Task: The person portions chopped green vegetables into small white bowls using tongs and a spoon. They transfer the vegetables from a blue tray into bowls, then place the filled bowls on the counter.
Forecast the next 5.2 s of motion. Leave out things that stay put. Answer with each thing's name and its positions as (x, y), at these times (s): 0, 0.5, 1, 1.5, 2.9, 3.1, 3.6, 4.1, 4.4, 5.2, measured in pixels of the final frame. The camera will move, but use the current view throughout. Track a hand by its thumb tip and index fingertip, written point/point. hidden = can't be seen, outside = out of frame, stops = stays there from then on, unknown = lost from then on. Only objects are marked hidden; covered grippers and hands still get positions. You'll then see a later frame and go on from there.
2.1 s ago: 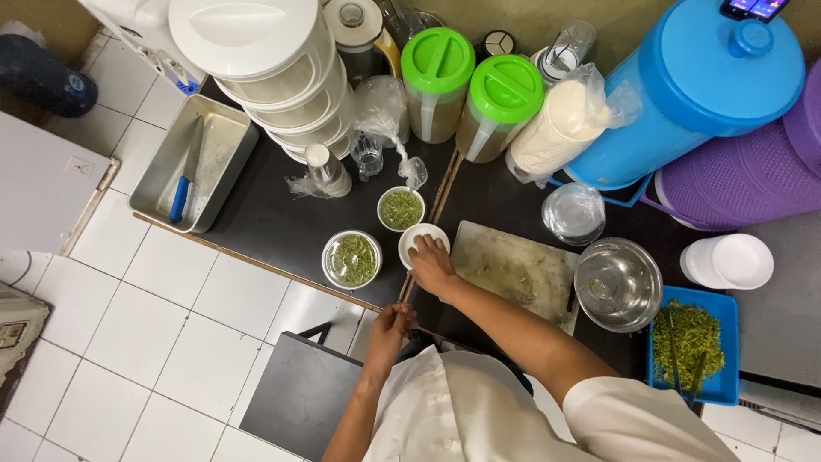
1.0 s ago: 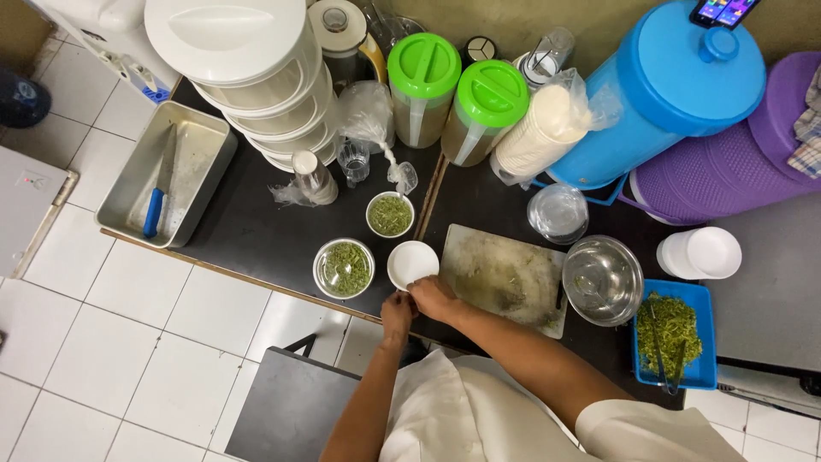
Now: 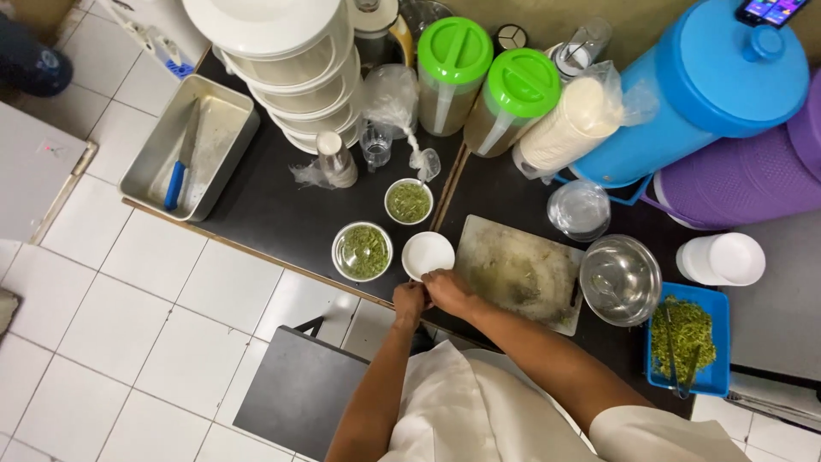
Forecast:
lidded white bowl of chopped greens: (362, 252) (362, 252) (362, 252) (362, 252) (385, 231) (390, 222) (415, 201) stops
left hand: (422, 283)/(429, 289) (419, 280)/(416, 280) (412, 278)/(410, 273) (417, 275)/(415, 278) stops
right hand: (426, 287)/(425, 281) (449, 248)/(447, 240) (445, 239)/(443, 236) (447, 244)/(449, 240) (406, 221)/(411, 221) (410, 215)/(416, 210) (431, 200)/(438, 198) (445, 249)/(443, 242) stops

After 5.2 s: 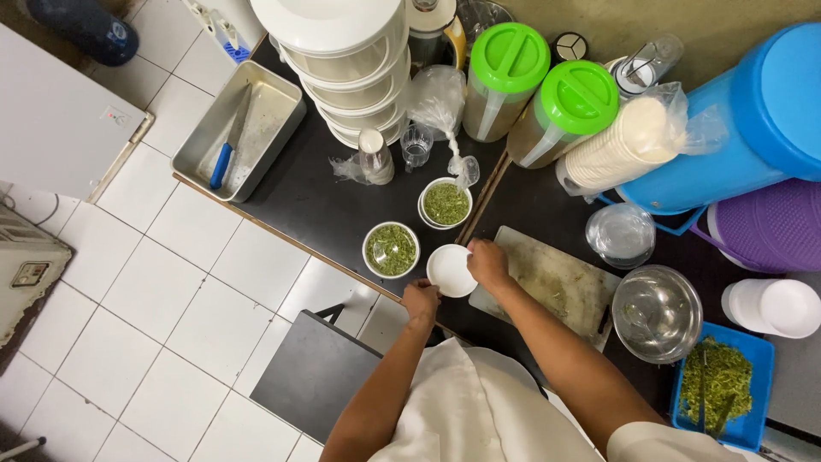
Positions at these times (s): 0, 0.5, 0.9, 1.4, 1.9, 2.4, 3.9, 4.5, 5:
small white bowl: (452, 269) (452, 272) (452, 271) (451, 271) (452, 274) (468, 255) (512, 307) (536, 338) (568, 359)
stack of empty white bowls: (452, 272) (452, 274) (452, 273) (451, 273) (451, 276) (451, 277) (479, 278) stops
metal tongs: (711, 397) (711, 397) (711, 397) (711, 397) (711, 397) (711, 397) (711, 397) (711, 397) (698, 376)
left hand: (437, 288)/(433, 285) (436, 287)/(434, 287) (435, 287)/(432, 285) (434, 290)/(431, 287) (436, 289)/(432, 289) (423, 270)/(429, 283) (502, 309)/(495, 306) (528, 347)/(519, 344) (559, 368)/(546, 364)
right hand: (471, 256)/(471, 254) (471, 258)/(469, 257) (470, 256)/(467, 253) (471, 256)/(467, 254) (467, 258)/(472, 256) (486, 247)/(488, 246) (576, 337)/(570, 336) (656, 393)/(646, 393) (735, 406)/(760, 412)

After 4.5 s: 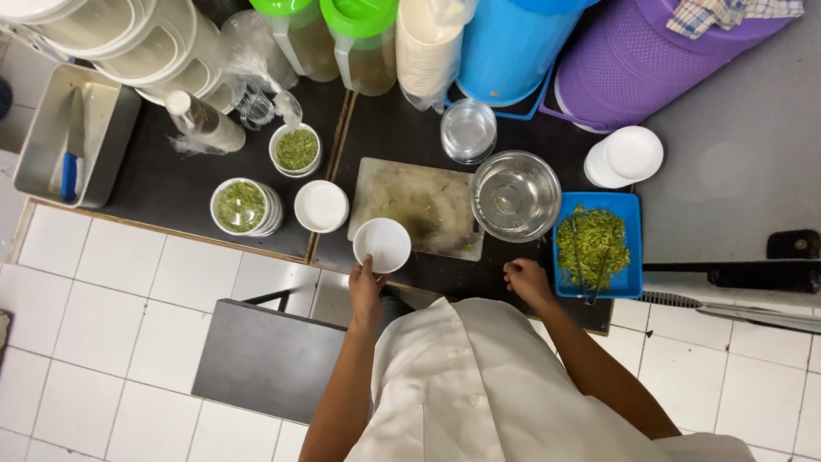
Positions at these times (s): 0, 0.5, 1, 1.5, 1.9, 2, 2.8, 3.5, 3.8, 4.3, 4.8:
small white bowl: (381, 245) (412, 257) (424, 246) (433, 245) (436, 242) (437, 241) (435, 247) (465, 227) (462, 226) (458, 231) (465, 243)
metal tongs: (588, 259) (570, 248) (567, 254) (582, 261) (588, 263) (583, 262) (601, 263) (579, 240) (503, 242) (485, 254) (488, 244)
left hand: (368, 255)/(371, 257) (398, 265)/(398, 267) (411, 250)/(407, 252) (416, 249)/(416, 252) (420, 247)/(419, 248) (421, 246)/(419, 247) (420, 253)/(417, 253) (443, 225)/(449, 234) (439, 226)/(445, 231) (436, 231)/(437, 232) (447, 235)/(438, 237)
right hand: (507, 267)/(503, 270) (572, 257)/(588, 254) (568, 272)/(594, 262) (587, 270)/(599, 268) (591, 277)/(602, 275) (582, 278)/(600, 276) (606, 283)/(605, 286) (597, 282)/(594, 271) (520, 271)/(519, 264) (507, 282)/(516, 258) (512, 264)/(502, 279)

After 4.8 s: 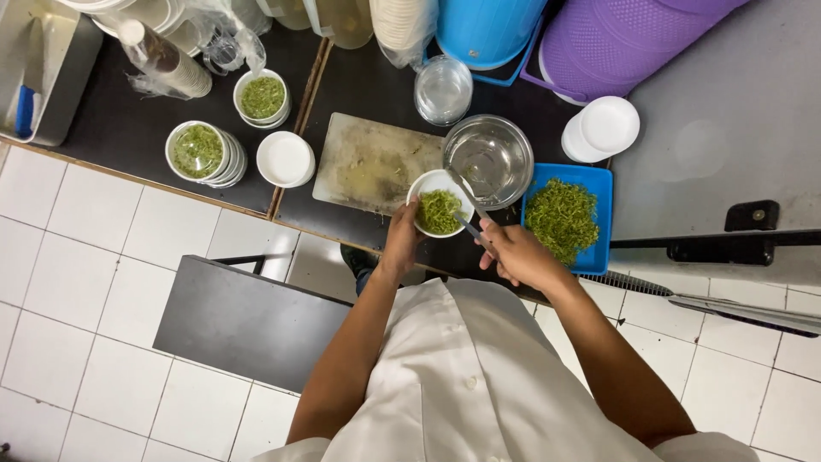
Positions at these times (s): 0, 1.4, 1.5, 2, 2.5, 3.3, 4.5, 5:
small white bowl: (440, 203) (413, 177) (409, 177) (404, 194) (401, 189) (404, 181) stops
metal tongs: (472, 214) (425, 197) (419, 199) (417, 225) (410, 241) (410, 232) (542, 222) (591, 224)
left hand: (420, 190)/(415, 197) (415, 164)/(404, 172) (408, 154)/(397, 167) (384, 172)/(388, 177) (382, 171)/(384, 170) (394, 170)/(394, 167) stops
right hand: (486, 224)/(476, 242) (435, 212)/(455, 205) (430, 219)/(454, 204) (424, 246)/(439, 214) (416, 250)/(435, 224) (412, 242)/(430, 217) (542, 241)/(561, 239) (594, 235)/(602, 249)

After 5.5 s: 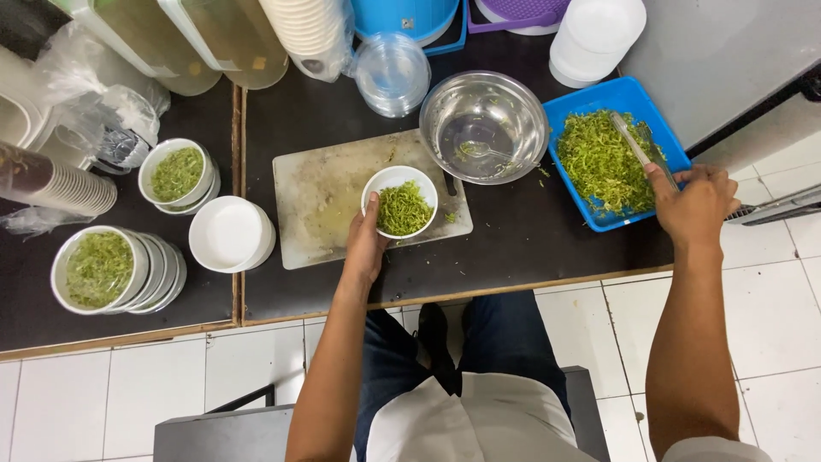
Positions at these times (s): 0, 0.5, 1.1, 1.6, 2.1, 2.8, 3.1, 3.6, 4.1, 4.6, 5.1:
metal tongs: (644, 151) (610, 173) (622, 142) (610, 159) stops
blue tray of chopped greens: (617, 153) (592, 150) (589, 152) stops
metal spoon: (485, 151) (485, 151) (485, 151) (483, 148) (511, 151) (444, 230) (429, 246) (436, 207) (419, 209) (425, 204) (431, 205)
right hand: (648, 168)/(673, 184) (619, 195)/(647, 201) (617, 157)/(658, 163) (511, 154)/(515, 144) (518, 140)/(513, 138) (476, 226)/(458, 222) (464, 243)/(450, 243) (470, 203)/(457, 203) (426, 213)/(423, 210) (442, 201)/(433, 199) (452, 200)/(444, 202)

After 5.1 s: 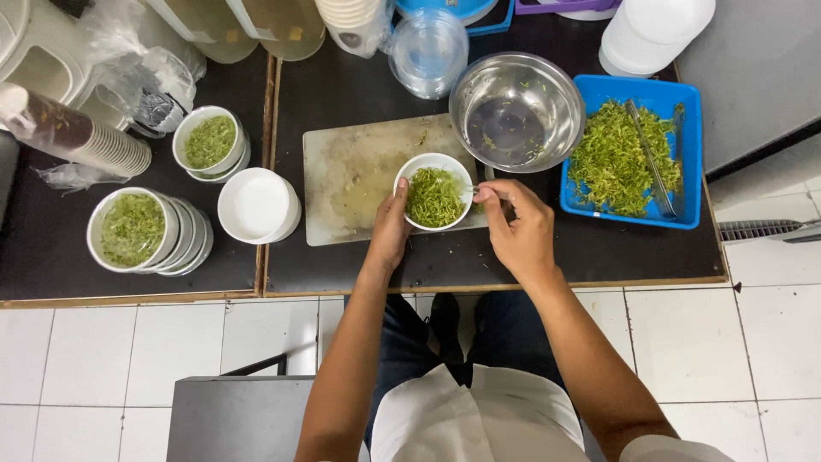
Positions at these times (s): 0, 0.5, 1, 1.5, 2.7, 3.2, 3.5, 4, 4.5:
metal spoon: (463, 191) (464, 189) (454, 186) (452, 190) (451, 207) (451, 217) (453, 203) (461, 215) (460, 213)
left hand: (409, 175)/(420, 178) (407, 177)/(424, 180) (408, 177)/(423, 182) (411, 175)/(420, 183) (411, 171)/(404, 175) (420, 176)/(416, 171) (418, 186)/(417, 177) (426, 182)/(424, 181) (425, 184)/(419, 177)
right hand: (485, 189)/(477, 189) (482, 186)/(476, 187) (464, 192)/(457, 188) (468, 196)/(460, 196) (459, 200)/(452, 204) (458, 212)/(451, 212) (474, 201)/(463, 202) (478, 206)/(468, 209) (475, 206)/(464, 212)

